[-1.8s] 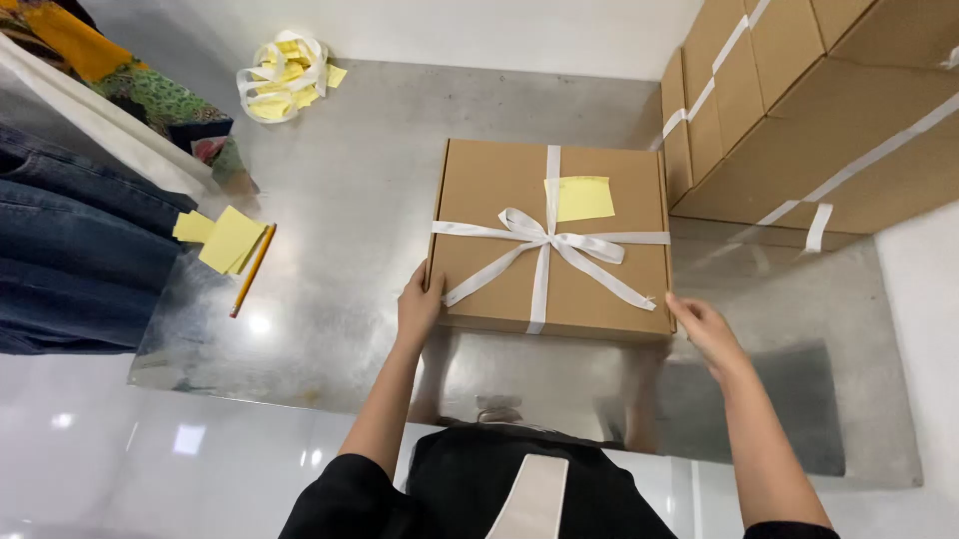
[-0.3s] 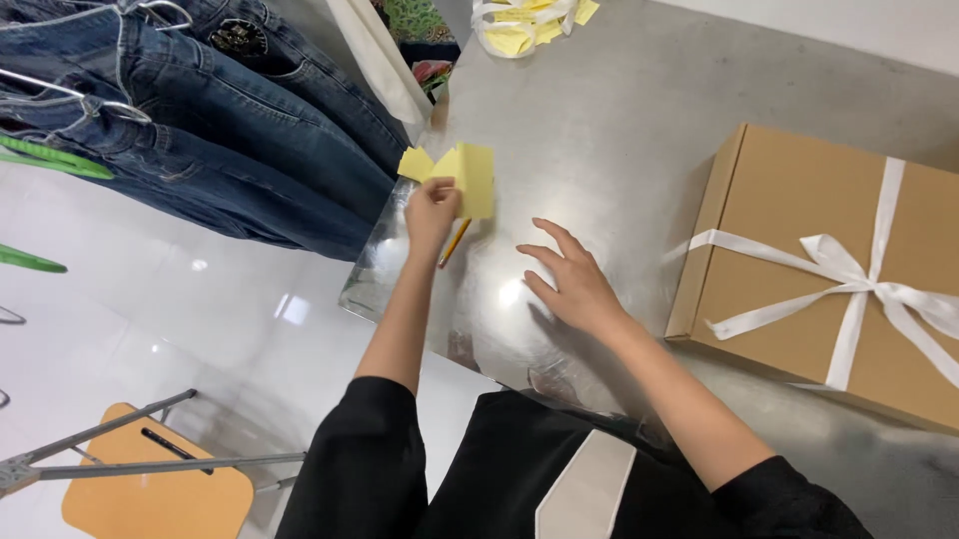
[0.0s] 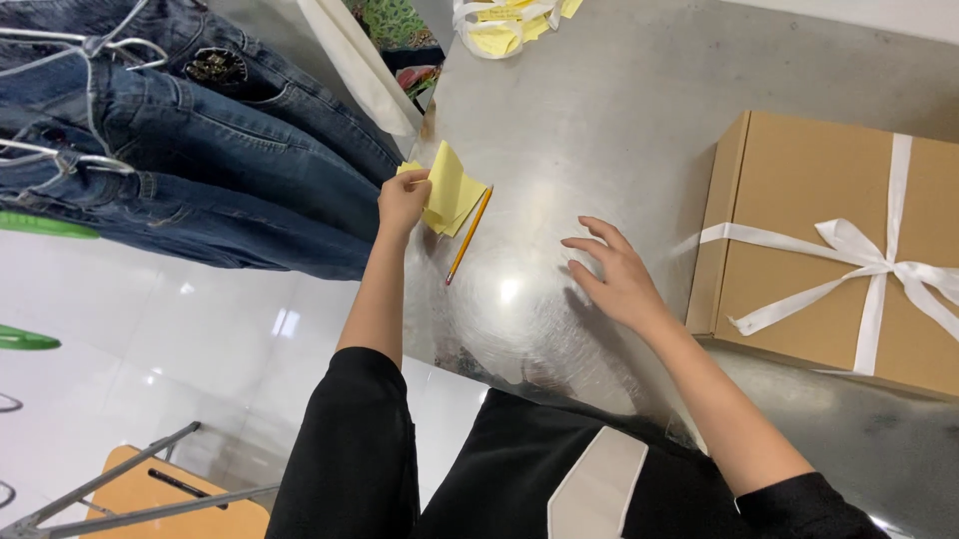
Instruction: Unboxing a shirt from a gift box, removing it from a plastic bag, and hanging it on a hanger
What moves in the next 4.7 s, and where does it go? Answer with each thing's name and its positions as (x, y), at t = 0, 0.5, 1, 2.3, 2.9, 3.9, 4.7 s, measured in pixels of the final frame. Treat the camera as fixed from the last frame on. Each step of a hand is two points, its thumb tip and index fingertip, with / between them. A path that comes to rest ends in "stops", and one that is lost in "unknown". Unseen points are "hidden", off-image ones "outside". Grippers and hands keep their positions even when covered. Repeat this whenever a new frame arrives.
long white ribbon: (884, 265) (884, 265) (884, 265) (892, 280) (845, 260) (845, 260) (835, 311)
yellow sticky note: (445, 181) (451, 201) stops
left hand: (427, 184)/(427, 172) (416, 194)/(418, 181) (618, 211)/(627, 198) (747, 520)/(747, 491) outside (886, 332)/(873, 309) (873, 428)/(845, 423)
right hand: (573, 267)/(564, 244) (595, 274)/(586, 253) (800, 297)/(798, 285) outside/(887, 523) outside (955, 381)/(934, 357) (864, 423)/(843, 393)

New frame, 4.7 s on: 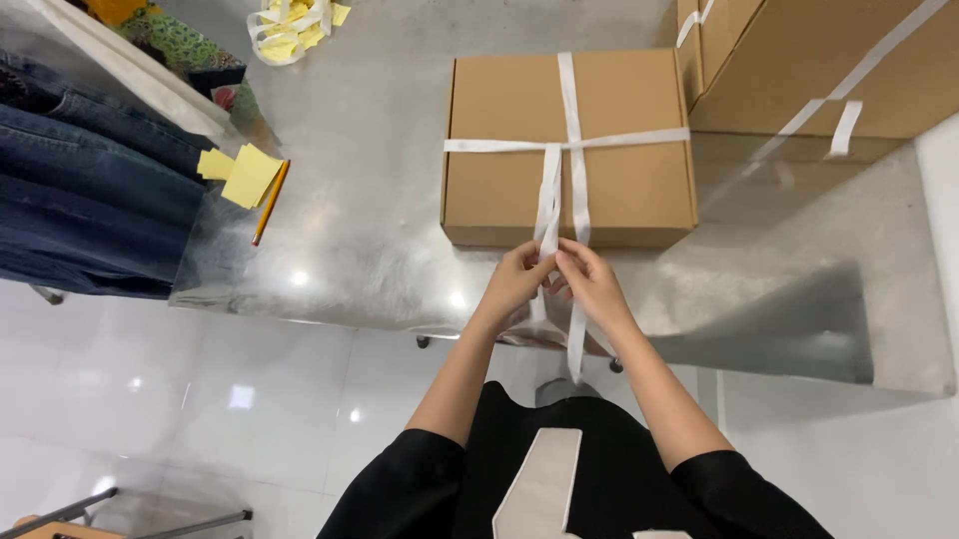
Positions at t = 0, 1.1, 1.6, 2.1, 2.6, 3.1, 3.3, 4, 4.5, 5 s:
brown cardboard gift box: (569, 147) (569, 147) (569, 147) (569, 147) (569, 147) (573, 147) (567, 144) (550, 132) (562, 127) (572, 127)
long white ribbon: (554, 187) (604, 294) (582, 214) (570, 149) (603, 154) (514, 163) (512, 159) (569, 159) stops
left hand: (567, 256)/(560, 264) (465, 394)/(476, 396) (553, 237)/(561, 240) (567, 123)/(538, 106) (627, 146)/(620, 130) (477, 131)/(467, 124) (459, 135)/(453, 124) (375, 25)/(346, 4) (462, 136)/(456, 145) (477, 194)/(461, 197)
right hand: (559, 254)/(555, 242) (691, 446)/(696, 443) (769, 240)/(770, 233) (648, 193)/(643, 184) (628, 190)/(627, 183) (537, 213)/(544, 206) (510, 212)/(522, 201) (523, 214)/(544, 199) (636, 227)/(664, 209) (659, 215)/(728, 207)

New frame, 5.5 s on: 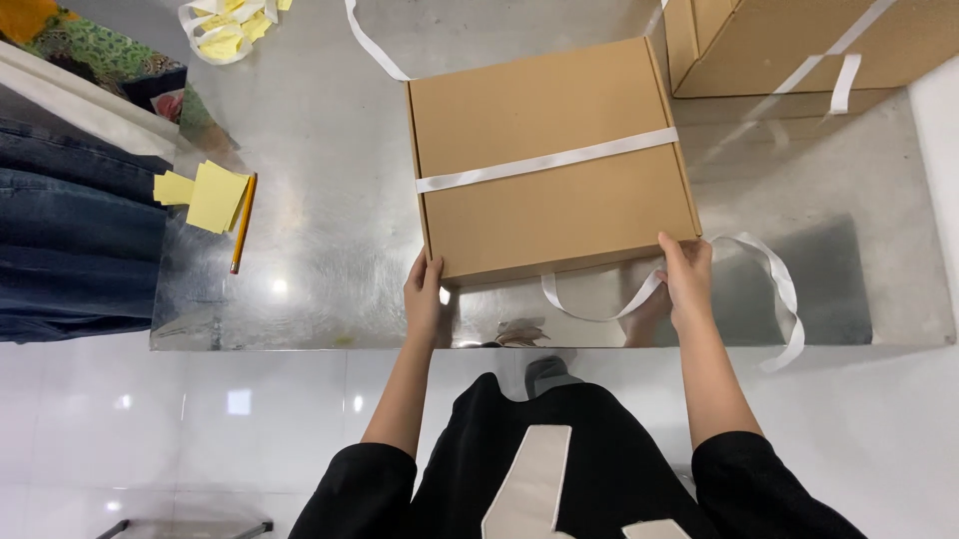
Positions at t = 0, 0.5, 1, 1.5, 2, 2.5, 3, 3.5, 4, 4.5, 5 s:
brown cardboard gift box: (551, 160) (545, 215) (566, 235) (598, 244) (619, 299) (701, 328) (755, 271) (737, 236) (683, 213) (661, 260) (661, 260)
long white ribbon: (548, 160) (548, 160) (548, 160) (599, 210) (623, 244) (467, 199) (468, 188) (477, 194) (485, 211) (484, 303) (517, 382)
left hand: (452, 249)/(435, 238) (434, 311)/(420, 291) (470, 341)/(418, 302) (559, 308)/(558, 256) (615, 272)/(606, 266) (436, 148)/(445, 157) (427, 146)/(438, 146) (461, 141)/(461, 132) (466, 187)/(464, 176) (463, 336)/(466, 332) (472, 504)/(472, 486)
right hand: (660, 231)/(686, 238) (660, 287)/(679, 288) (606, 324)/(603, 324) (648, 303)/(655, 300) (726, 339)/(719, 333) (823, 358)/(792, 343) (859, 360)/(832, 349) (791, 312)/(766, 315) (695, 305)/(686, 322) (537, 349)/(536, 339) (538, 518)/(541, 497)

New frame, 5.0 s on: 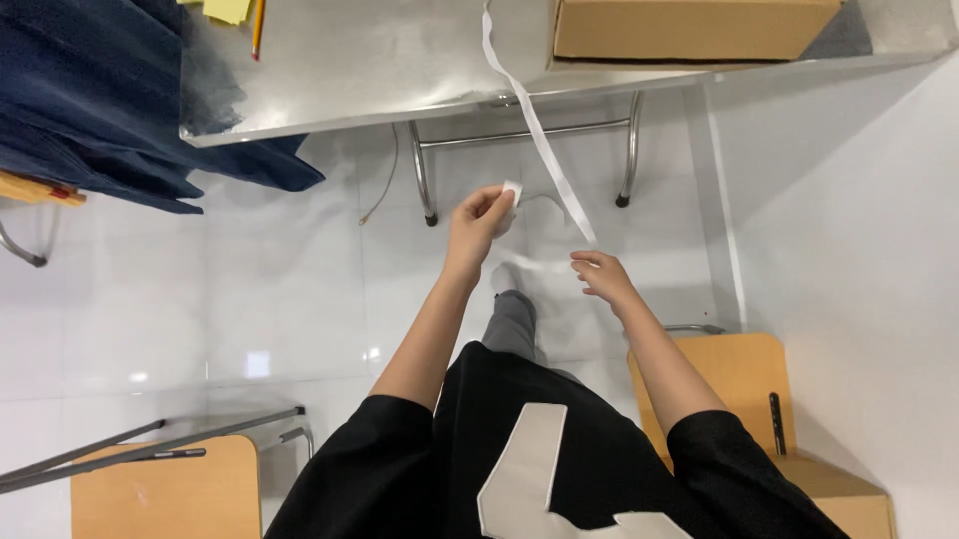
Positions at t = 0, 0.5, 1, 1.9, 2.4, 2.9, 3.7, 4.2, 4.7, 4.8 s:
long white ribbon: (539, 172) (609, 225) (579, 213) (563, 207) (587, 206) (556, 223) (633, 251) (640, 218) (625, 238) (616, 228)
left hand: (514, 192)/(511, 190) (615, 235)/(620, 212) (571, 236)/(549, 204) (563, 261)/(574, 244) (599, 215)/(627, 226) (556, 160)/(585, 154) (630, 285)/(657, 300) (649, 272)/(660, 255) (655, 304)/(663, 325) (652, 264)/(678, 286)
right hand: (572, 265)/(572, 256) (643, 227)/(598, 234) (580, 206)/(557, 192) (543, 198)/(517, 181) (603, 211)/(570, 214) (629, 246)/(537, 260) (692, 242)/(656, 191) (610, 271)/(614, 191) (687, 228)/(592, 265) (638, 244)/(602, 220)

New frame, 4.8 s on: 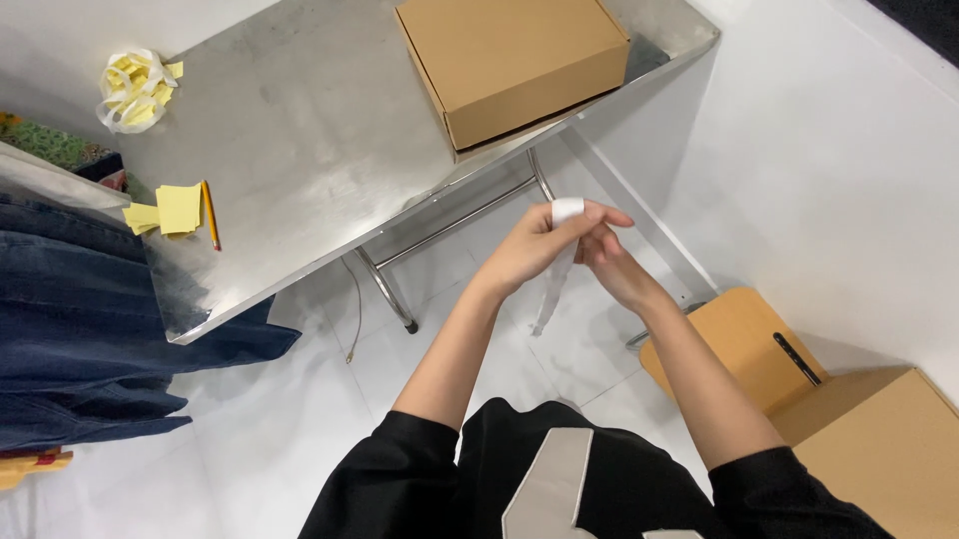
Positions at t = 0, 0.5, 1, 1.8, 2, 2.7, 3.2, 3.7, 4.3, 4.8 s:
long white ribbon: (566, 219) (562, 246) (592, 237) (562, 261) (570, 260) (572, 235) (533, 237) (496, 260) (411, 272) (342, 225)
left hand: (600, 212)/(627, 221) (508, 182)/(560, 185) (557, 208)/(645, 251) (502, 208)/(571, 221) (511, 219)/(575, 237) (586, 254)/(581, 256) (568, 215)/(562, 209) (496, 228)/(492, 221) (374, 293)/(438, 296) (325, 214)/(321, 208)
right hand: (587, 219)/(553, 220) (625, 214)/(549, 268) (641, 164)/(567, 183) (602, 216)/(539, 251) (578, 224)/(549, 230) (610, 202)/(561, 227) (526, 281)/(513, 286) (501, 304)/(500, 298) (404, 300)/(404, 293) (337, 250)/(339, 248)

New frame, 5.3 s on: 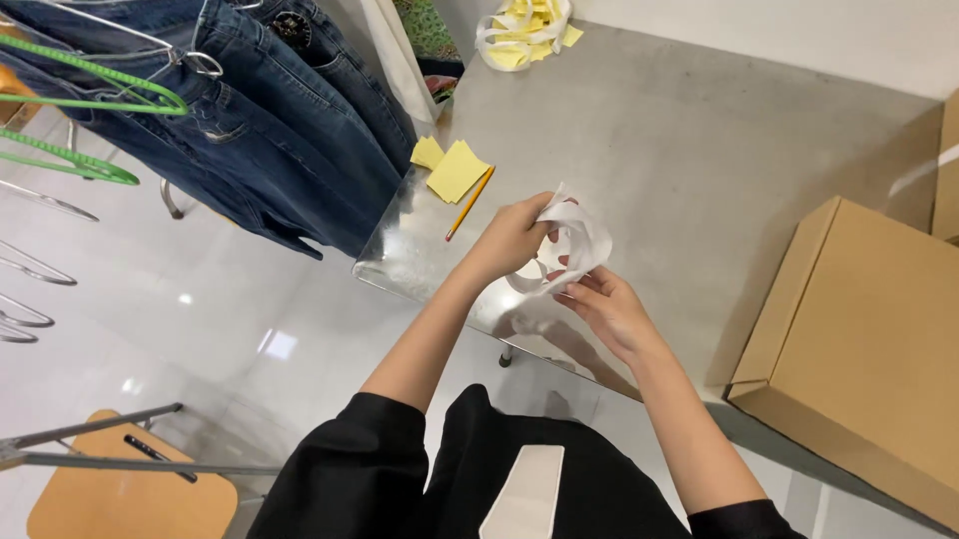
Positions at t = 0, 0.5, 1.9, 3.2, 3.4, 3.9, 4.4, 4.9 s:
brown cardboard gift box: (862, 352) (862, 352) (862, 352) (919, 395) (940, 408) (956, 346) (860, 342) (826, 339)
long white ribbon: (563, 247) (521, 246) (466, 195) stops
left hand: (550, 222)/(565, 217) (524, 228)/(553, 219) (574, 189)/(579, 175) (805, 378)/(782, 341) (801, 362)/(778, 332) (720, 311)/(734, 276) (658, 307)/(668, 276) (675, 320)/(736, 286)
right hand: (563, 287)/(561, 261) (578, 200)/(546, 197) (673, 312)/(663, 307) (936, 525)/outside outside outside outside (814, 474)/(884, 417)

